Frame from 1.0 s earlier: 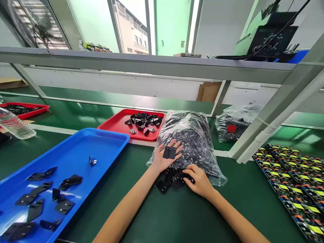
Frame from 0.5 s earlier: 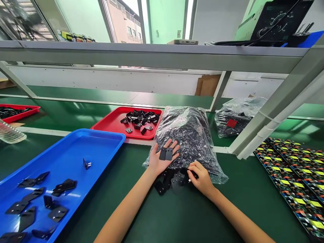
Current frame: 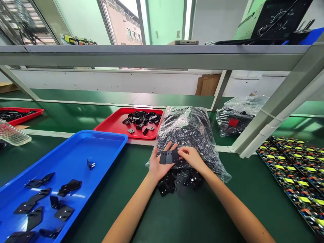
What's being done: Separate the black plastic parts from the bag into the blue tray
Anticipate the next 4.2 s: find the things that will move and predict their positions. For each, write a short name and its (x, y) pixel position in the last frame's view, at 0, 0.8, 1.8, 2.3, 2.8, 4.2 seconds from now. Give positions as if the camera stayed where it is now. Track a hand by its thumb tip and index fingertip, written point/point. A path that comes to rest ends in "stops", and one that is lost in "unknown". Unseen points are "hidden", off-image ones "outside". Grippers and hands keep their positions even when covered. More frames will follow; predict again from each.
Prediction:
bunch of black plastic plates: (167, 157) (167, 157) (171, 160) (166, 157) (169, 161) (176, 168)
left hand: (159, 147)/(171, 142) (159, 147)/(169, 142) (165, 148)/(176, 147) (161, 149)/(169, 143) (163, 149)/(174, 146) (179, 157)/(181, 152)
right hand: (179, 151)/(179, 156) (191, 178)/(189, 182) (183, 150)/(181, 150) (196, 189)/(193, 187) (185, 152)/(187, 156) (180, 159)/(180, 164)

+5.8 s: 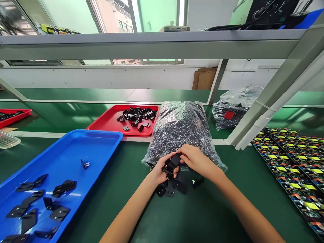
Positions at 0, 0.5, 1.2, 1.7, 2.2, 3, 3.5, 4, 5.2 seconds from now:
bunch of black plastic plates: (170, 166) (171, 163) (166, 161) (168, 162) (170, 163) (166, 159) (167, 159) (166, 159) (165, 161)
single black plastic plate: hidden hidden hidden hidden hidden (183, 176) (180, 150) (179, 150) (158, 124)
left hand: (173, 153)/(179, 156) (172, 155)/(177, 152) (168, 152)/(172, 148) (170, 153)/(174, 149) (171, 153)/(176, 153) (166, 151)/(171, 148) (166, 151)/(173, 147) (166, 151)/(172, 147) (165, 151)/(174, 157)
right hand: (183, 155)/(177, 156) (182, 151)/(176, 147) (185, 175)/(184, 172) (184, 147)/(187, 156) (177, 153)/(179, 158) (190, 179)/(192, 184) (181, 150)/(181, 153) (182, 147)/(186, 158) (159, 122)/(164, 129)

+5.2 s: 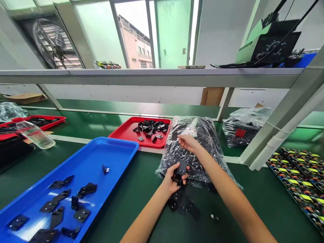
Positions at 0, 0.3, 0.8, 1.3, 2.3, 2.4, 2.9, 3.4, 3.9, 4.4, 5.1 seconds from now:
bunch of black plastic plates: (180, 173) (177, 174) (124, 159) (93, 165) stops
bunch of black plastic plates: hidden hidden hidden hidden (175, 168) (177, 168) (187, 172) (184, 170) (184, 170) (187, 173) (189, 173)
left hand: (180, 163)/(188, 169) (177, 162)/(185, 169) (126, 148)/(129, 148) (141, 163)/(139, 161) (177, 158)/(181, 159) (177, 158)/(183, 158) (181, 160)/(194, 165) (175, 157)/(189, 160) (176, 158)/(191, 162) (180, 160)/(193, 167) (181, 161)/(195, 166)
right hand: (176, 135)/(180, 141) (167, 137)/(167, 140) (211, 173)/(204, 171) (204, 194)/(202, 193) (196, 187)/(199, 186) (196, 173)/(200, 175) (192, 170)/(197, 172) (213, 208)/(213, 201) (205, 181)/(200, 182) (199, 166)/(194, 167) (197, 164)/(195, 164)

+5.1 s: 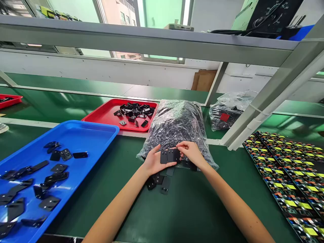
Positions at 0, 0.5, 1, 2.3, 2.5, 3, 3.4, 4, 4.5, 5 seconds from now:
bunch of black plastic plates: hidden hidden hidden hidden hidden hidden hidden (157, 148) (163, 158) (160, 163)
right hand: (179, 148)/(176, 148) (181, 145)/(178, 146) (173, 154)/(169, 150) (181, 176)/(177, 173) (164, 195)/(166, 181) (168, 191)/(167, 186) (171, 192)/(170, 187) (180, 167)/(184, 165) (172, 164)/(171, 161) (166, 167)/(166, 165)

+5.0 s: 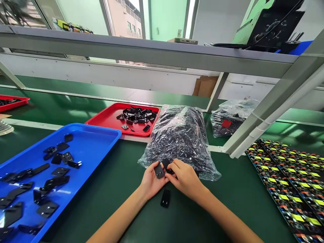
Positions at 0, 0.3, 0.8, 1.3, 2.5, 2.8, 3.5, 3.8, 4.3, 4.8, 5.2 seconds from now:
bunch of black plastic plates: (162, 169) (163, 168) (159, 164) (158, 164) (169, 175) (158, 162) (158, 160) (157, 161) (157, 160) (158, 161) (161, 164)
single black plastic plate: (166, 198) (166, 198) (165, 201) (165, 196) (173, 172) hidden hidden hidden hidden hidden hidden
single black plastic plate: hidden hidden hidden hidden hidden (172, 177) (173, 179) (172, 178) (172, 179) (172, 170) (172, 164)
left hand: (160, 162)/(164, 165) (158, 159)/(170, 158) (150, 153)/(168, 155) (153, 155)/(167, 155) (164, 163)/(178, 169) (153, 156)/(164, 153) (150, 155)/(162, 151) (151, 155)/(162, 151) (150, 154)/(161, 151) (150, 154)/(162, 151) (153, 156)/(166, 153)
right hand: (168, 174)/(169, 172) (168, 173)/(168, 171) (167, 209)/(169, 200) (168, 201)/(168, 196) (179, 163)/(177, 167) (178, 171)/(178, 174) (178, 174)/(177, 176) (178, 175)/(175, 176) (178, 176)/(176, 177) (178, 170)/(177, 169) (179, 167)/(177, 165)

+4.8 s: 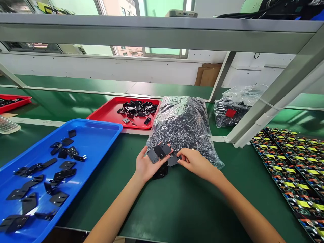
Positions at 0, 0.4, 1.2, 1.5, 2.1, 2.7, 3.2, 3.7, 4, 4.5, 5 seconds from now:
bunch of black plastic plates: (159, 153) (162, 155) (161, 155) (161, 155) (162, 154) (164, 154) (154, 153) (153, 155) (156, 159) (157, 160) (158, 162)
single black plastic plate: (173, 161) (173, 155) (172, 158) (172, 159) (172, 160) (155, 170) (148, 166) (148, 166) (151, 169) (152, 170) (153, 172)
single black plastic plate: hidden hidden hidden hidden hidden hidden hidden (168, 168) (166, 153) (167, 154) (168, 155)
left hand: (151, 146)/(163, 143) (153, 148)/(167, 145) (153, 147)/(166, 144) (153, 147)/(166, 144) (153, 147)/(166, 144) (153, 148)/(169, 145) (142, 145)/(158, 140) (143, 146)/(158, 139) (147, 148)/(162, 143) (149, 148)/(163, 143) (152, 149)/(166, 145)
right hand: (180, 161)/(178, 160) (180, 157)/(179, 156) (178, 159)/(177, 158) (178, 159)/(177, 159) (178, 161)/(178, 160) (161, 173)/(160, 169) (168, 182)/(164, 172) (170, 165)/(171, 170) (173, 153)/(172, 161) (174, 151)/(174, 160) (174, 151)/(175, 161)

